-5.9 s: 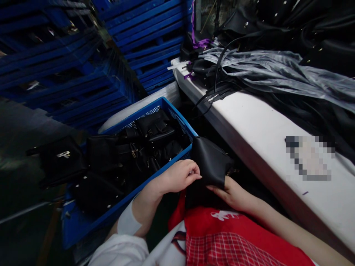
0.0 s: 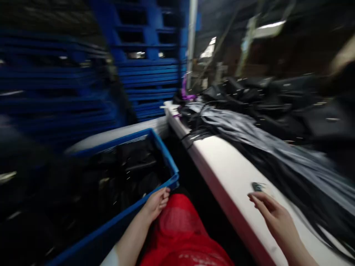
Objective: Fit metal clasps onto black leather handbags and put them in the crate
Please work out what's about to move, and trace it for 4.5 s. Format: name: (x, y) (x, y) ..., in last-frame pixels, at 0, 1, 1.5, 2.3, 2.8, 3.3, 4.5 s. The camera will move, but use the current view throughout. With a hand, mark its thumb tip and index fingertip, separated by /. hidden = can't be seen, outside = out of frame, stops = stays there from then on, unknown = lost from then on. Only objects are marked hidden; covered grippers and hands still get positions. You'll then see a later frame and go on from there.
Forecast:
black leather handbag with gold clasp: hidden (113, 208) (111, 200) (154, 189) (189, 213) (175, 232) (180, 220)
left hand: (175, 183)/(177, 186) (119, 202)/(117, 203) (116, 183)/(115, 186) (130, 229)/(106, 256) (145, 240)/outside (134, 218)/(116, 242) (176, 237)/(168, 250)

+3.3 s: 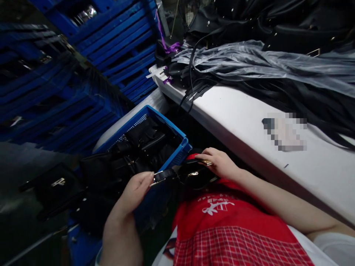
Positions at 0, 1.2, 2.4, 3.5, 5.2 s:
black leather handbag with gold clasp: (193, 176) (196, 168) (197, 165) stops
left hand: (154, 175)/(147, 192) (196, 179)/(193, 187) (191, 175)/(191, 177) (191, 178)/(192, 176) (162, 155)/(165, 151)
right hand: (202, 161)/(195, 158) (194, 173)/(197, 180) (196, 170)/(193, 173) (196, 171)/(193, 173) (196, 170)/(198, 176)

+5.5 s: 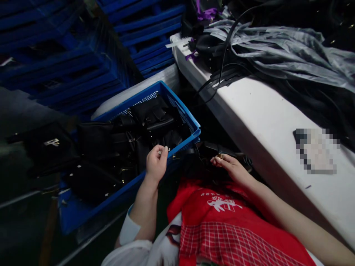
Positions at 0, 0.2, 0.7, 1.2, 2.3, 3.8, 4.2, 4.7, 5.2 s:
black leather handbag with gold clasp: (216, 161) (216, 162) (218, 131) (213, 171) (221, 179) (216, 174) (219, 173) (218, 172) (214, 169)
left hand: (166, 148)/(166, 155) (167, 147)/(167, 160) (192, 146)/(188, 157) (188, 163)/(182, 180) (201, 177)/(201, 179) (191, 173)/(190, 174) (190, 174)/(190, 174) (193, 174)/(192, 174) (191, 171)/(190, 172)
right hand: (216, 158)/(214, 163) (216, 158)/(219, 166) (269, 105)/(273, 121) (223, 201)/(238, 207) (201, 189)/(201, 184) (196, 172)/(199, 173) (199, 172)/(202, 175) (197, 176)/(196, 175) (196, 177)/(192, 178)

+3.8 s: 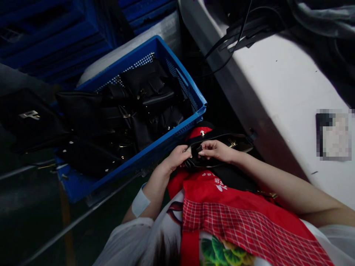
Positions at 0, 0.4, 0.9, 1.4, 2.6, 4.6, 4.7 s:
black leather handbag with gold clasp: (221, 157) (223, 156) (221, 155) (219, 152) (220, 157) (239, 148) (239, 150)
left hand: (192, 155)/(191, 156) (191, 155)/(191, 155) (195, 155)/(193, 155) (193, 153)/(191, 154) (208, 138)/(206, 134) (241, 184)/(234, 182) (230, 174)/(224, 172)
right hand: (199, 154)/(201, 155) (202, 155)/(205, 157) (199, 157)/(198, 156) (198, 159)/(194, 159) (203, 145)/(202, 144) (253, 129)/(253, 129) (251, 131)/(251, 130)

